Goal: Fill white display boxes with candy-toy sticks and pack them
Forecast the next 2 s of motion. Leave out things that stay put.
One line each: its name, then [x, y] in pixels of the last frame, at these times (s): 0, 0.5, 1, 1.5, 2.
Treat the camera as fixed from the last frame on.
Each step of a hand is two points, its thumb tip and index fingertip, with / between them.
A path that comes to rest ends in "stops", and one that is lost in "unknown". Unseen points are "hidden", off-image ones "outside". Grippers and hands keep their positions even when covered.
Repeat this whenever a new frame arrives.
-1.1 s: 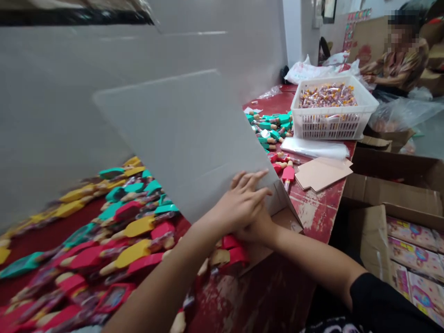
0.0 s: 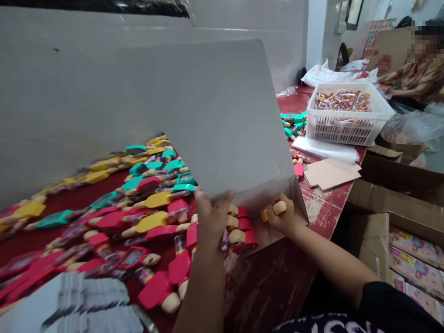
white cardboard display box: [226, 149] [234, 154] [237, 143] [237, 143] [231, 141]
yellow candy-toy stick: [272, 212] [258, 212] [269, 212] [263, 225] [255, 212]
right hand: [268, 208]/[273, 209] [245, 214]/[251, 210] [267, 205]/[272, 206] [256, 221]/[259, 223] [248, 212]/[250, 206]

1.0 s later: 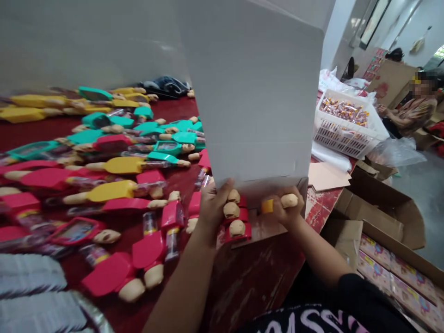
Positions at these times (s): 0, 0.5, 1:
yellow candy-toy stick: [275, 203] [267, 216] [258, 201]
right hand: [274, 196]/[279, 198] [260, 210]/[264, 213] [251, 200]/[254, 194]

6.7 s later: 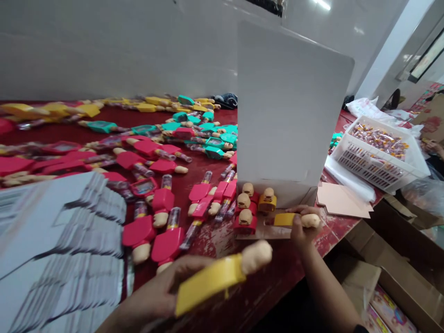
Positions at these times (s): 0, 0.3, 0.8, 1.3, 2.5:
yellow candy-toy stick: [290, 220] [277, 237] [271, 215] hidden [265, 207]
yellow candy-toy stick: hidden [187, 170] [263, 200] [260, 218] [269, 230]
right hand: [296, 212]/[302, 213] [277, 233]/[280, 234] [260, 211]/[265, 199] [259, 235]/[272, 204] [273, 223]/[272, 227]

